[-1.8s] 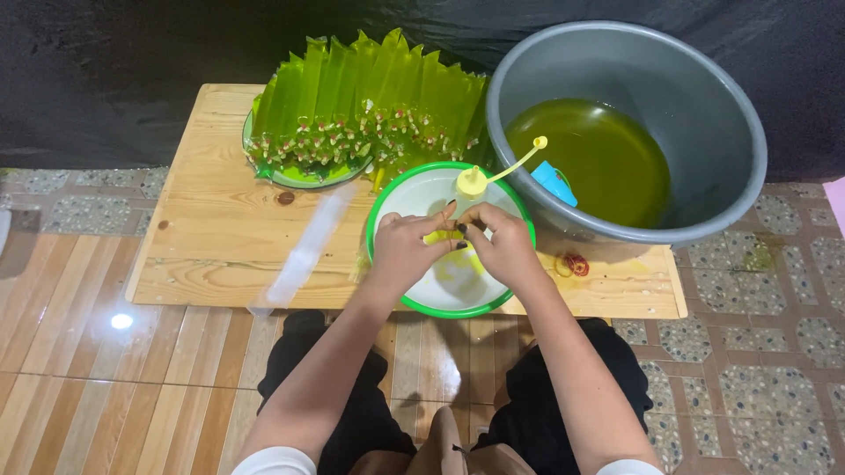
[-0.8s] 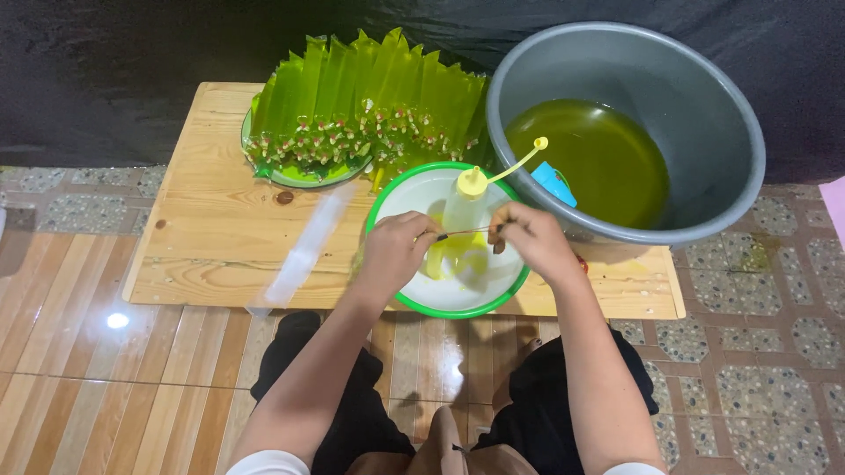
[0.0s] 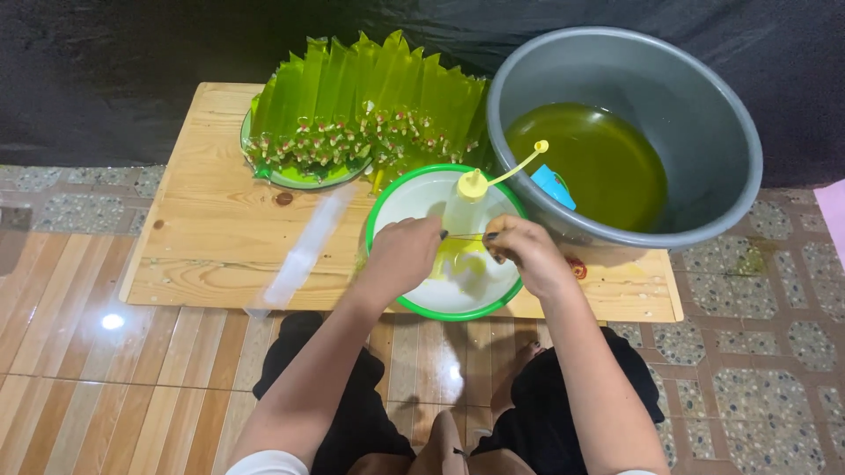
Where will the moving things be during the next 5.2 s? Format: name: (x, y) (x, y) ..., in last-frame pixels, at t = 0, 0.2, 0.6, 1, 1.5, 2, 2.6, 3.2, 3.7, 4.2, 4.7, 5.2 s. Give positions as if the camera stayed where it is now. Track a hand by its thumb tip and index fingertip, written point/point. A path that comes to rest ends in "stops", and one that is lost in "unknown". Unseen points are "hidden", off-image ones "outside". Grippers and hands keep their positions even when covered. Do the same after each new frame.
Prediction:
plastic tube of green liquid: (442, 255) (438, 232) (457, 249) (473, 244) (462, 247) (434, 225) (439, 231) (430, 275) (433, 229) (433, 241) (445, 240) (444, 240)
thin rubber band: (463, 236) (460, 234) (455, 229) (450, 225) (442, 219) hidden hidden (432, 222) hidden hidden hidden hidden
left hand: (434, 231)/(431, 242) (426, 225)/(424, 235) (422, 223)/(427, 236) (408, 218)/(416, 226) (391, 198)/(398, 208) (420, 211)/(418, 222) (409, 209)/(415, 220) (408, 214)/(412, 223) (416, 212)/(414, 218) (417, 215)/(415, 227) (430, 228)/(431, 240) (438, 238)/(446, 220)
right hand: (490, 240)/(483, 235) (440, 284)/(425, 261) (425, 264)/(421, 251) (472, 232)/(449, 227) (483, 225)/(465, 213) (443, 269)/(439, 268) (413, 287)/(394, 266) (461, 233)/(445, 227) (448, 259)/(432, 255) (436, 279)/(454, 275) (454, 231)/(455, 213) (443, 252)/(451, 212)

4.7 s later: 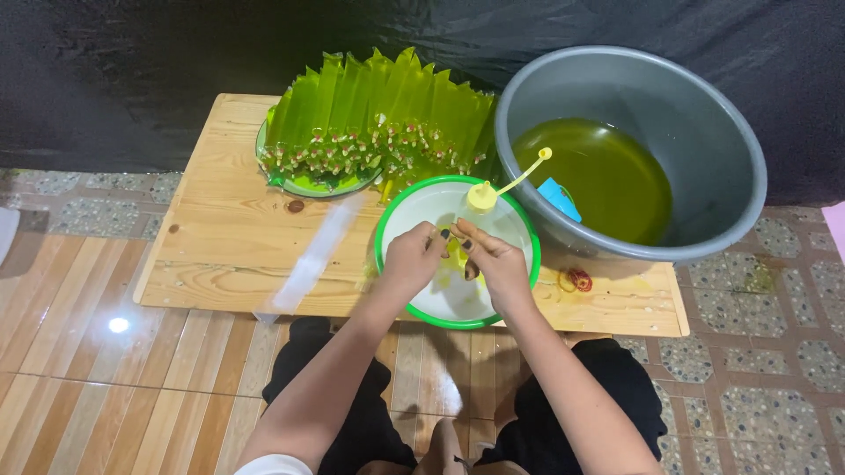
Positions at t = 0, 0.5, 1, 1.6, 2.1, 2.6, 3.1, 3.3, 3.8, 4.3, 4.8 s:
plastic tube of green liquid: (454, 251) (453, 250) (464, 256) (445, 276) (461, 258) (447, 259) (442, 269) (438, 268) (441, 265) (447, 263) (463, 256)
left hand: (439, 238)/(440, 250) (447, 248)/(456, 231) (455, 251)/(464, 241) (444, 248)/(443, 251) (445, 264)/(459, 259) (454, 255)/(462, 245) (447, 245)/(455, 238) (446, 237)/(448, 231) (442, 228)/(446, 233) (438, 234)/(442, 234) (450, 248)/(476, 239)
right hand: (463, 242)/(464, 225) (452, 262)/(460, 224) (444, 268)/(457, 249) (464, 246)/(467, 242) (469, 237)/(472, 231) (465, 240)/(462, 241) (476, 253)/(474, 252) (478, 269)/(473, 270) (478, 266)/(477, 244) (484, 232)/(478, 208) (449, 268)/(487, 194)

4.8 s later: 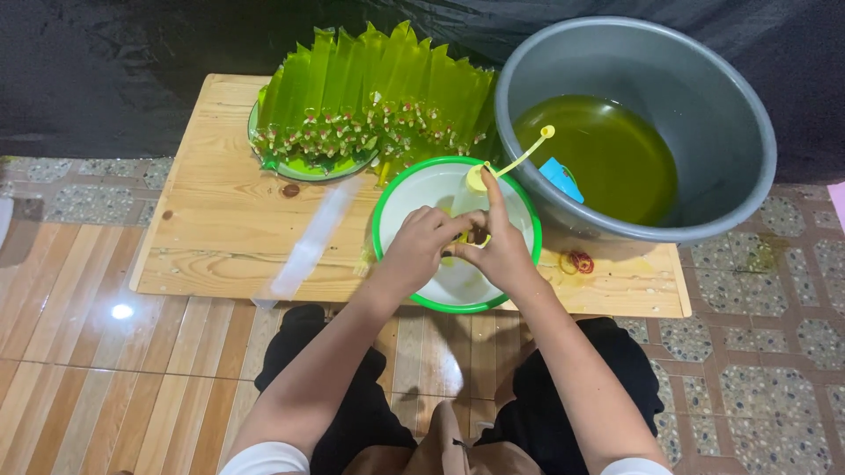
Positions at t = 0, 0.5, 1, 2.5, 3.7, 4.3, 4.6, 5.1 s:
plastic tube of green liquid: (462, 237) (450, 243) (454, 251) (445, 243) (454, 259) (455, 254) (449, 253) (452, 238)
left hand: (448, 230)/(475, 220) (438, 210)/(446, 212) (453, 238)/(462, 220) (448, 215)/(450, 219) (459, 231)/(461, 230) (446, 237)/(463, 228) (455, 208)/(450, 195) (468, 248)/(464, 224)
right hand: (448, 250)/(486, 174) (462, 227)/(464, 215) (472, 222)/(479, 213) (477, 246)/(476, 228) (456, 250)/(469, 194) (469, 224)/(476, 219) (470, 224)/(485, 218) (468, 229)/(456, 232)

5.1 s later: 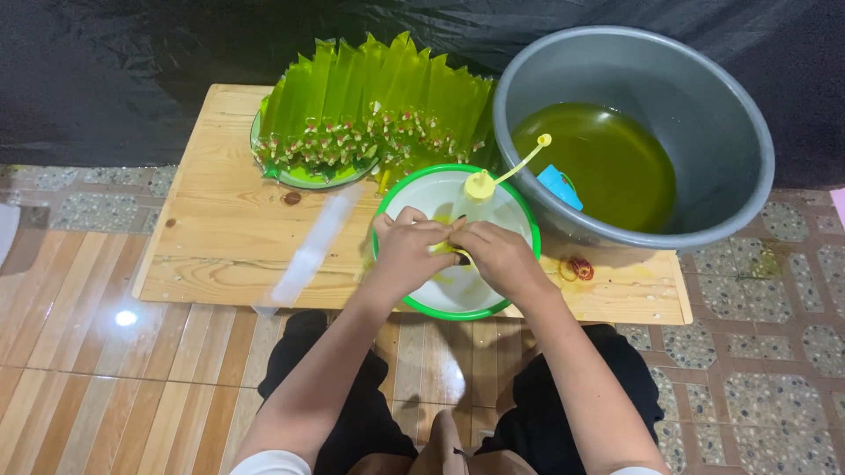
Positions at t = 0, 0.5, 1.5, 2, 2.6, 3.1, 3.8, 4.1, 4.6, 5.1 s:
plastic tube of green liquid: (448, 247) (442, 263) (440, 248) (437, 259) (440, 258) (444, 259) (452, 257) (452, 265) (456, 263) (460, 260)
left hand: (464, 257)/(460, 233) (444, 222)/(446, 224) (428, 215)/(429, 218) (433, 215)/(434, 217) (439, 221)/(439, 227) (440, 226)/(437, 228) (448, 232)/(447, 232) (452, 233)/(455, 236) (459, 237)/(461, 237) (459, 243)/(461, 235)
right hand: (463, 238)/(452, 241) (469, 262)/(472, 267) (442, 239)/(436, 224) (447, 247)/(441, 245) (457, 250)/(454, 248) (458, 267)/(470, 249) (460, 239)/(492, 181) (465, 241)/(477, 202) (476, 236)/(472, 211) (476, 231)/(474, 208)

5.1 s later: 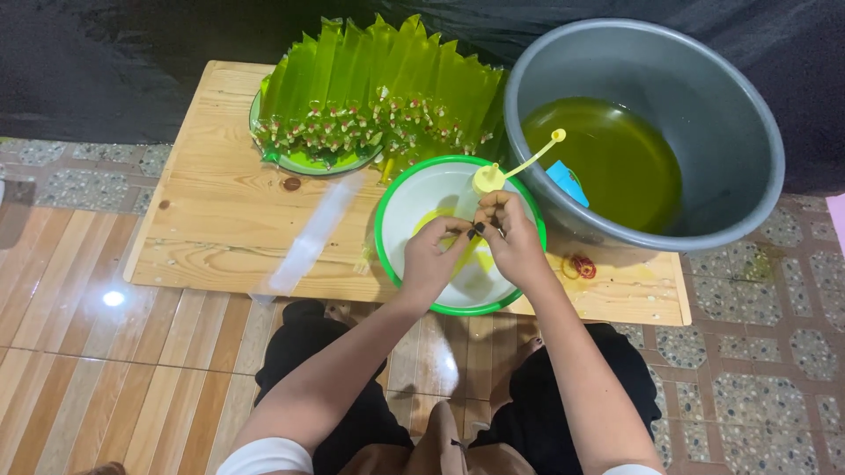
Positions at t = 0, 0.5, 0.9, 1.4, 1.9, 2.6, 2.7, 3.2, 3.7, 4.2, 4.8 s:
plastic tube of green liquid: (466, 255) (466, 250) (457, 259) (457, 259) (453, 260) (445, 259) (446, 258) (444, 252) (379, 234) (264, 94) (286, 77)
left hand: (466, 238)/(468, 230) (461, 237)/(464, 231) (459, 237)/(461, 229) (456, 238)/(461, 230) (458, 234)/(458, 229) (449, 239)/(449, 232) (456, 241)/(447, 230) (455, 252)/(445, 231) (371, 226)/(371, 205) (203, 110)/(189, 113) (282, 98)/(279, 113)
right hand: (483, 226)/(482, 203) (479, 231)/(483, 206) (476, 226)/(483, 218) (477, 229)/(487, 221) (486, 233)/(480, 217) (447, 257)/(453, 241) (449, 256)/(453, 237) (445, 259)/(449, 237) (457, 265)/(460, 246) (461, 270)/(458, 253) (465, 276)/(463, 260)

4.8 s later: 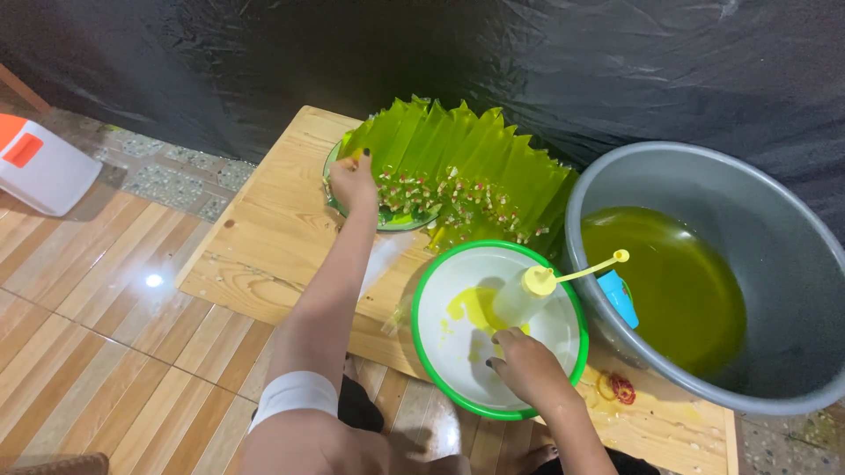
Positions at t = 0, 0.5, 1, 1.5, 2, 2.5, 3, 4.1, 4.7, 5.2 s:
empty clear plastic sleeve: hidden hidden hidden hidden hidden (374, 247) (380, 263) (413, 284) (489, 307) (526, 310)
left hand: (365, 154)/(358, 166) (366, 180)/(347, 172) (385, 276)/(383, 266) (391, 283)/(386, 287) (380, 270)/(377, 274) (368, 243)/(372, 238) (404, 255)/(408, 251) (406, 282)/(410, 255) (371, 256)/(377, 257) (373, 273)/(368, 250)
right hand: (496, 363)/(497, 346) (497, 373)/(496, 348) (490, 385)/(492, 360) (489, 392)/(490, 369) (488, 391)/(489, 366) (436, 330)/(428, 314) (395, 272)/(412, 274) (446, 275)/(446, 281) (512, 277)/(509, 272) (574, 306)/(570, 301)

